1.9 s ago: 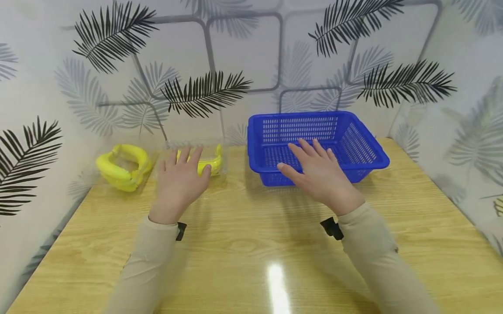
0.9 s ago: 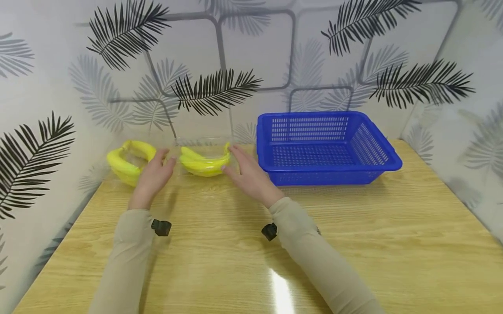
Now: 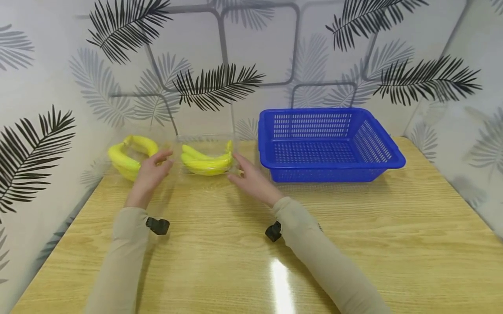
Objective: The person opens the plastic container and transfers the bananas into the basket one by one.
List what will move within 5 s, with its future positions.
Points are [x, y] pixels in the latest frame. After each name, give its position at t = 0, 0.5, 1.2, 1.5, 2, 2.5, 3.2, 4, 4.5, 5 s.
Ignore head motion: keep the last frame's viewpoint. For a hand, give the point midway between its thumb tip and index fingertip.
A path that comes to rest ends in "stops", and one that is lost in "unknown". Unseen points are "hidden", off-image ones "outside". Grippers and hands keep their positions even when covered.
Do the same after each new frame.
clear plastic clamshell container: [206, 158] [207, 165] [207, 171] [206, 171] [207, 170] stops
bunch of yellow bananas: [207, 164] [208, 171] [209, 178] stops
left hand: [180, 155] [181, 163] [172, 166] [173, 173] [174, 173] stops
right hand: [233, 163] [237, 172] [236, 173] [230, 173] [233, 172] [235, 168] [240, 154] [228, 165] [219, 179] [218, 180]

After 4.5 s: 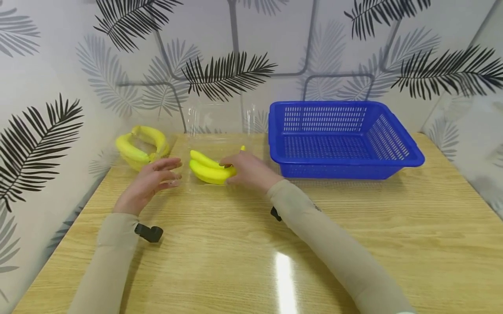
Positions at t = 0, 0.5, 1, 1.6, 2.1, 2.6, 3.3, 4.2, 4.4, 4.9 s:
bunch of yellow bananas: [215, 172] [217, 171] [215, 163] [245, 136] [293, 131] [328, 139] [325, 150] stops
left hand: [185, 166] [185, 166] [185, 166] [186, 167] [186, 167] [187, 167] [187, 167] [188, 166] [187, 164] [174, 155]
right hand: [226, 172] [226, 173] [226, 167] [255, 144] [298, 137] [329, 144] [332, 154] [330, 153] [326, 148] [278, 143]

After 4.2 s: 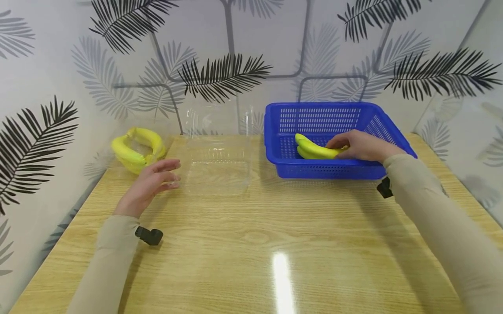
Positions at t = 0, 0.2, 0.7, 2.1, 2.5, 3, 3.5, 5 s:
clear plastic clamshell container: [139, 149] [139, 149] [139, 149] [135, 150] [136, 151] [132, 158] [135, 159] [188, 132]
bunch of three yellow bananas: [128, 155] [128, 155] [128, 155] [129, 155] [130, 156] [126, 164] [130, 163] [184, 137]
single yellow banana: [153, 137] [153, 137] [153, 137] [149, 135] [150, 135] [148, 142] [151, 142] [205, 113]
left hand: [184, 167] [183, 165] [170, 156] [110, 155] [107, 156] [110, 165] [114, 165] [157, 143]
right hand: [326, 153] [322, 148] [273, 144] [155, 162] [156, 162] [162, 161] [162, 160] [222, 135]

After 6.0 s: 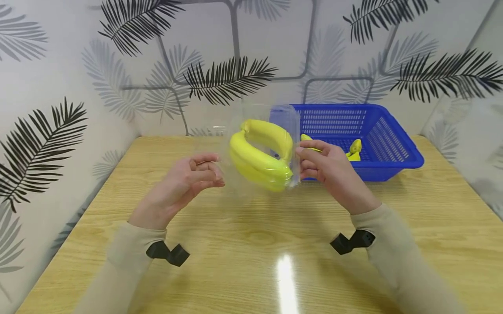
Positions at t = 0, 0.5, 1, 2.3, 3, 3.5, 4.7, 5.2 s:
clear plastic clamshell container: [262, 152] [281, 164] [295, 187] [312, 220] stops
bunch of three yellow bananas: [256, 166] [281, 179] [298, 210] [314, 238] stops
single yellow banana: [275, 133] [293, 148] [307, 164] [322, 201] stops
left hand: [223, 167] [241, 168] [259, 184] [277, 210] [275, 211] stops
right hand: [294, 149] [314, 164] [330, 187] [342, 218] [329, 206] [291, 237] [288, 231] [291, 230]

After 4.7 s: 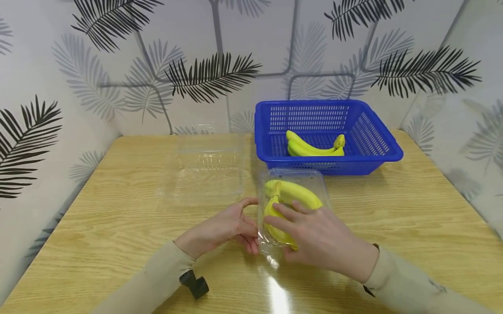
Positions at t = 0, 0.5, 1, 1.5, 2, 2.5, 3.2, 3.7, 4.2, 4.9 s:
clear plastic clamshell container: [296, 215] [296, 216] [297, 217] [299, 216] [301, 217] [304, 218] [305, 220] [305, 219] [303, 212] [303, 213]
right hand: [274, 227] [276, 226] [280, 228] [289, 227] [303, 213] [348, 190] [401, 195] [384, 213] [376, 204] [352, 187]

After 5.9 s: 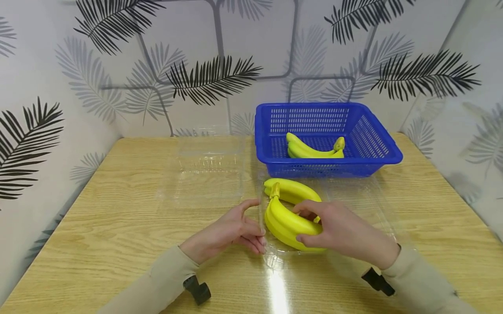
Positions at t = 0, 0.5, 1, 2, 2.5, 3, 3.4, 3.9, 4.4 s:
bunch of three yellow bananas: [292, 229] [292, 225] [298, 196] [298, 133] [290, 147] [291, 150] stops
single yellow banana: [301, 191] [301, 191] [301, 191] [301, 191] [301, 191] [301, 191] [301, 191] [301, 191] [300, 202]
right hand: [292, 223] [295, 218] [306, 190] [299, 131] [291, 147] [290, 151] [290, 145] [287, 180] [290, 196]

